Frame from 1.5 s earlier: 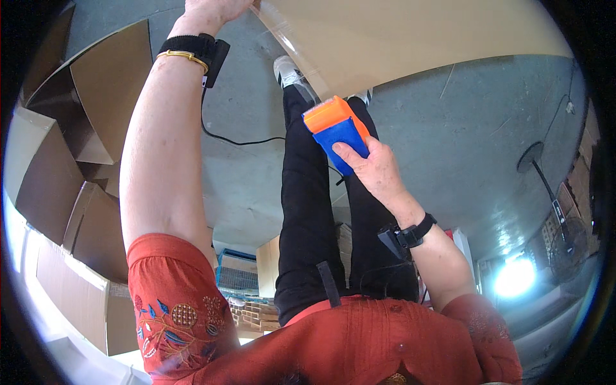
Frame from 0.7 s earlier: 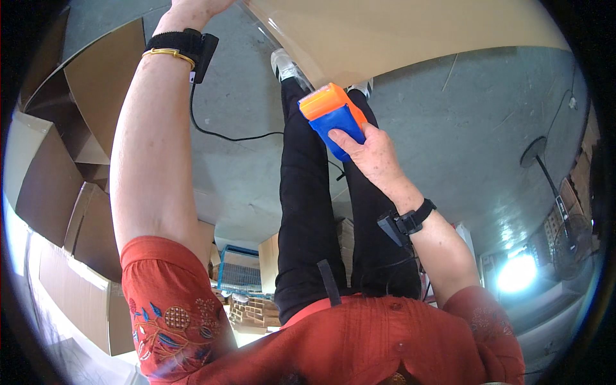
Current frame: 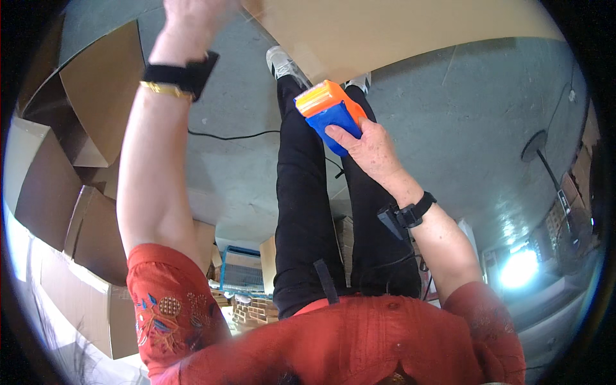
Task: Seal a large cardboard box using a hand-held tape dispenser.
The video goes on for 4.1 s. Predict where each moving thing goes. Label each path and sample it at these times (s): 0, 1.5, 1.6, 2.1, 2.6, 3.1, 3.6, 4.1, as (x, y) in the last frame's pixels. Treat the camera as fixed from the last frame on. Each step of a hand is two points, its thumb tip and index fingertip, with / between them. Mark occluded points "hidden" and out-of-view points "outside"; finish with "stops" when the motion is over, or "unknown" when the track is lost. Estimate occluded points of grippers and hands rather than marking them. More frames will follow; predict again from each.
blue and orange tape dispenser: (330, 114) (342, 125) (340, 123) (340, 105) (341, 100) (338, 103) (343, 112) (343, 117)
large taped cardboard box: (390, 27) (332, 50) (331, 50) (346, 48) (342, 52) (348, 43) (394, 31) (409, 21)
left hand: outside (323, 11)/outside (323, 11)/outside (333, 13)/outside (321, 92)/(307, 38) (325, 86)/(325, 38) (313, 86)/(332, 38) (318, 76)/(331, 35)
right hand: (329, 129)/(347, 129) (341, 141)/(353, 133) (341, 140)/(353, 131) (343, 120)/(354, 116) (338, 114)/(349, 107) (334, 116)/(349, 115) (336, 114)/(345, 123) (335, 108)/(339, 123)

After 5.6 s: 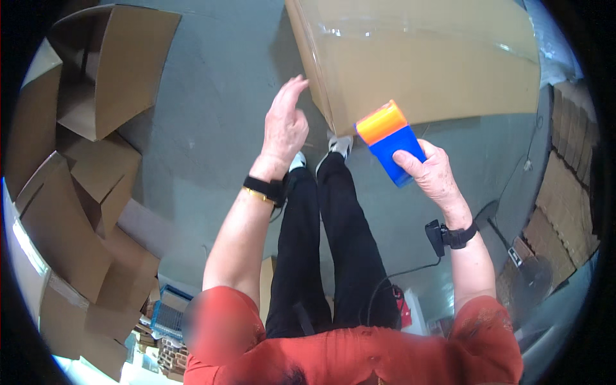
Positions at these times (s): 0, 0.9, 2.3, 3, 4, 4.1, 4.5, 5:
blue and orange tape dispenser: (390, 141) (393, 40) (408, 40) (405, 38) (397, 38) (396, 32) (395, 32) (391, 25)
left hand: (288, 111)/(306, 80) outside outside outside outside outside outside outside
right hand: (392, 156)/(390, 153) (386, 57)/(388, 39) (405, 57)/(404, 34) (401, 56)/(399, 35) (392, 52)/(391, 34) (390, 48)/(388, 30) (390, 46)/(387, 29) (388, 36)/(383, 24)

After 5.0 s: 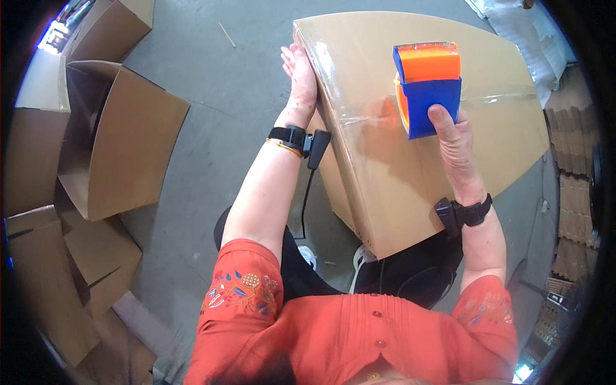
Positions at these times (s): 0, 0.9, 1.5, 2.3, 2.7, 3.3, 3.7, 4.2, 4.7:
blue and orange tape dispenser: (428, 90) (429, 92) (422, 121) (417, 127) (417, 125) (420, 97) (414, 76) (410, 74) (415, 71)
left hand: (291, 43)/(286, 44) (315, 122)/(326, 120) (359, 271)/(363, 251) (365, 255)/(370, 248) (371, 254)/(360, 246) (371, 237)/(362, 234) (336, 183)/(324, 167) (352, 113)/(316, 88) (303, 90)/(309, 74)
right hand: (430, 103)/(417, 92) (432, 101)/(419, 91) (438, 94)/(419, 79) (428, 93)/(413, 79) (424, 96)/(409, 80) (420, 90)/(409, 73) (422, 91)/(404, 83) stops

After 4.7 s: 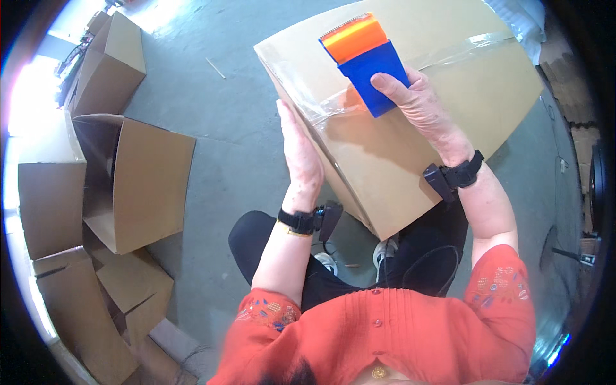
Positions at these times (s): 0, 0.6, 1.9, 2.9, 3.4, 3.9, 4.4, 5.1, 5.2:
blue and orange tape dispenser: (366, 64) (357, 68) (408, 67) (393, 69) (394, 72) (389, 69) (388, 64) (372, 86) (371, 87)
left hand: (279, 109)/(286, 92) (311, 98)/(286, 92) (368, 140)/(344, 95) (271, 108)/(294, 110) (317, 113)/(326, 125) (321, 137)/(319, 141) (334, 127)/(333, 142) (305, 130)/(307, 137) (304, 133)/(307, 140)
right hand: (374, 78)/(361, 73) (370, 83)/(357, 73) (419, 78)/(400, 69) (407, 78)/(391, 69) (405, 71)/(391, 57) (402, 74)/(387, 62) (401, 72)/(386, 61) (384, 96)/(374, 93) (384, 94)/(375, 93)

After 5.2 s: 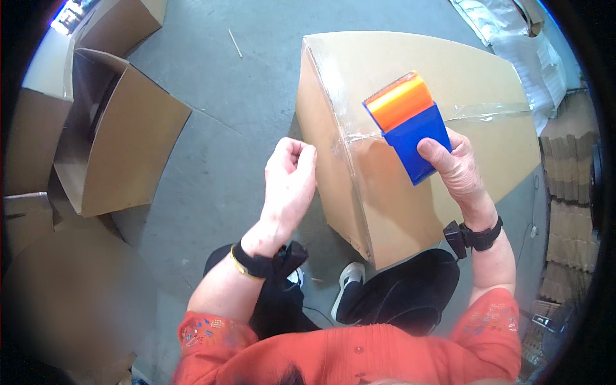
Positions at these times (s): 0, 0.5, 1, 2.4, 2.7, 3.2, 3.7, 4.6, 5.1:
blue and orange tape dispenser: (408, 126) (406, 138) (461, 276) (539, 345) hidden hidden hidden hidden (384, 160)
left hand: (313, 147)/(312, 155) (312, 192)/(307, 202) (316, 216)/(335, 217) outside outside outside unknown
right hand: (422, 141)/(407, 132) (418, 157)/(407, 153) (452, 306)/(440, 281) (515, 352)/(491, 321) unknown

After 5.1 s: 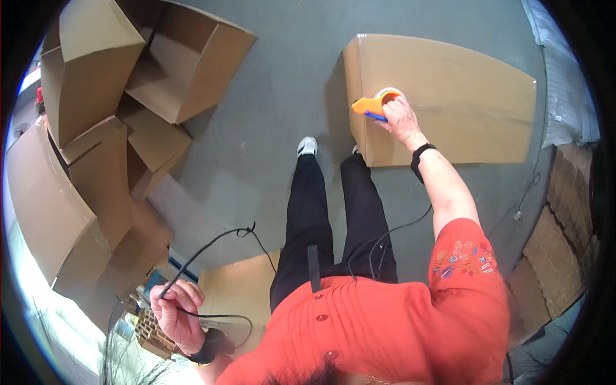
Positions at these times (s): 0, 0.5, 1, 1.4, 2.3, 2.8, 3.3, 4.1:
left hand: (159, 304)/(173, 295) (143, 310)/(156, 296) (97, 377)/(99, 377) (131, 266)/(126, 252) (176, 265)/(177, 256) (145, 325)/(140, 323) (137, 353)/(144, 352) (221, 324)/(207, 299)
right hand: (378, 123)/(384, 111) (381, 131)/(383, 114) (243, 281)/(244, 269) (131, 259)/(152, 259) (396, 354)/(392, 342) (375, 349)/(371, 337) (222, 367)/(217, 340) (216, 347)/(224, 328)

